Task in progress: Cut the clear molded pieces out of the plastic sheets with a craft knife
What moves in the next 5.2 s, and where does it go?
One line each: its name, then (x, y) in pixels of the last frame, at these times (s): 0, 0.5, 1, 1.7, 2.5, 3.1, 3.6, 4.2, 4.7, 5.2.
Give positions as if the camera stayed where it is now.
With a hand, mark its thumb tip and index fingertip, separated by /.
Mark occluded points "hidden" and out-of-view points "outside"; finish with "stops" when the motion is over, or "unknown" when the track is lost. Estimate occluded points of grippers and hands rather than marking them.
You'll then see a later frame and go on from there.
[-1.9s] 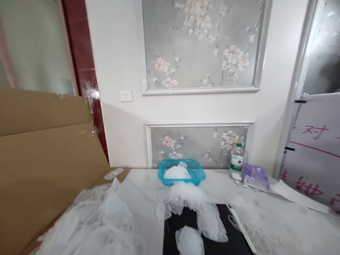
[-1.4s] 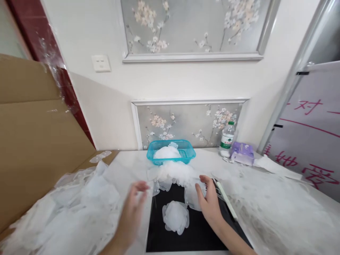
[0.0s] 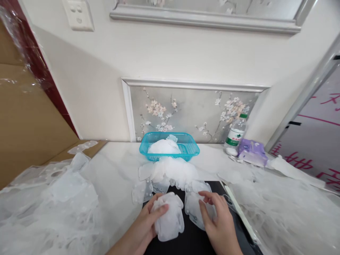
stack of clear molded plastic pieces: (169, 216) (169, 208) (172, 213) (171, 210) (173, 213) (172, 218) (173, 218) (177, 221) (175, 223) hidden
left hand: (168, 204)/(168, 198) (168, 207)/(167, 192) (164, 218)/(167, 191) (168, 206)/(165, 192) (171, 208)/(167, 193) (168, 204)/(164, 194) (171, 206)/(169, 191) (170, 206)/(173, 194) (178, 211)/(177, 205) (167, 135)/(160, 130)
right hand: (201, 200)/(200, 196) (206, 202)/(204, 195) (190, 227)/(177, 216) (206, 212)/(199, 193) (210, 202)/(221, 196) outside/(172, 242) (184, 231)/(177, 216) (193, 221)/(191, 215) (193, 215)/(192, 203) (194, 213)/(188, 202)

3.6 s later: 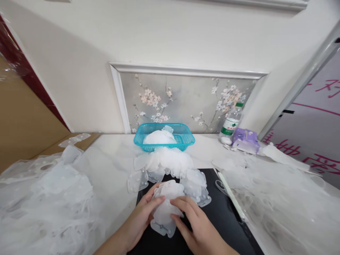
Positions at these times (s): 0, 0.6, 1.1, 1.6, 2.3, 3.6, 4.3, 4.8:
clear molded plastic piece: hidden hidden hidden hidden hidden (165, 213) (163, 212) (181, 238)
left hand: (165, 194)/(163, 180) (164, 194)/(167, 183) (171, 199)/(170, 193) (160, 126)/(153, 121) (181, 170)/(183, 159) (171, 152)/(198, 165) (172, 154)/(204, 151) (197, 197)/(210, 170)
right hand: (176, 216)/(170, 203) (185, 207)/(183, 202) (185, 201)/(185, 190) (187, 199)/(181, 190) (188, 199)/(182, 196) (199, 189)/(197, 181) (203, 190)/(201, 181) (201, 215)/(202, 223)

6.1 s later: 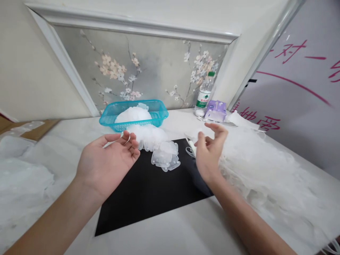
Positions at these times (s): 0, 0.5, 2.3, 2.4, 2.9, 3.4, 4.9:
stack of clear molded plastic pieces: (166, 155) (166, 155) (133, 163) (133, 162) (133, 153) (148, 165) (138, 156)
left hand: (120, 141)/(122, 133) (124, 142)/(124, 137) (114, 117)/(161, 121) (114, 117)/(159, 120) (128, 132)/(148, 132) (140, 137)/(164, 139) (130, 134)/(149, 134)
right hand: (202, 135)/(208, 129) (180, 145)/(183, 139) unknown

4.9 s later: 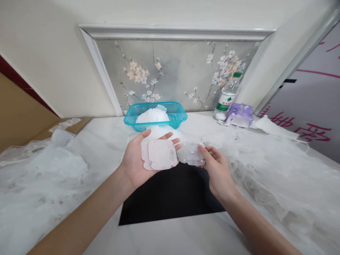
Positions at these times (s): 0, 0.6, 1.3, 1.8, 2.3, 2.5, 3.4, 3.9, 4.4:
stack of clear molded plastic pieces: (160, 154) (167, 162) (165, 159) (165, 159) (166, 162) (169, 162) (167, 162) (165, 162) (160, 157)
left hand: (154, 132)/(172, 134) (164, 139)/(183, 143) (160, 131)/(186, 134) (160, 131)/(185, 133) (165, 140)/(181, 145) (167, 144)/(180, 146) (163, 137)/(182, 142) (162, 135)/(181, 140) (155, 141)/(168, 141)
right hand: (200, 144)/(200, 150) (184, 182)/(173, 166) (189, 159)/(188, 152) (192, 153)/(192, 151) (203, 149)/(206, 147) (185, 168)/(180, 166) (194, 158)/(192, 150) (185, 159)/(184, 161) (204, 145)/(199, 151)

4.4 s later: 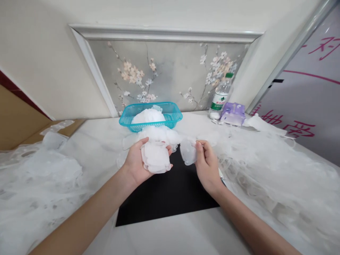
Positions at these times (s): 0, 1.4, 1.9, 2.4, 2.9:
stack of clear molded plastic pieces: (156, 157) (167, 162) (166, 162) (165, 160) (145, 130)
left hand: (151, 141)/(164, 141) (156, 134)/(178, 132) (156, 135)/(176, 132) (155, 136)/(173, 132) (134, 118)/(145, 115)
right hand: (198, 144)/(194, 150) (197, 147)/(192, 153) (196, 148)/(192, 156) (194, 150)/(191, 156) (188, 153)/(186, 160)

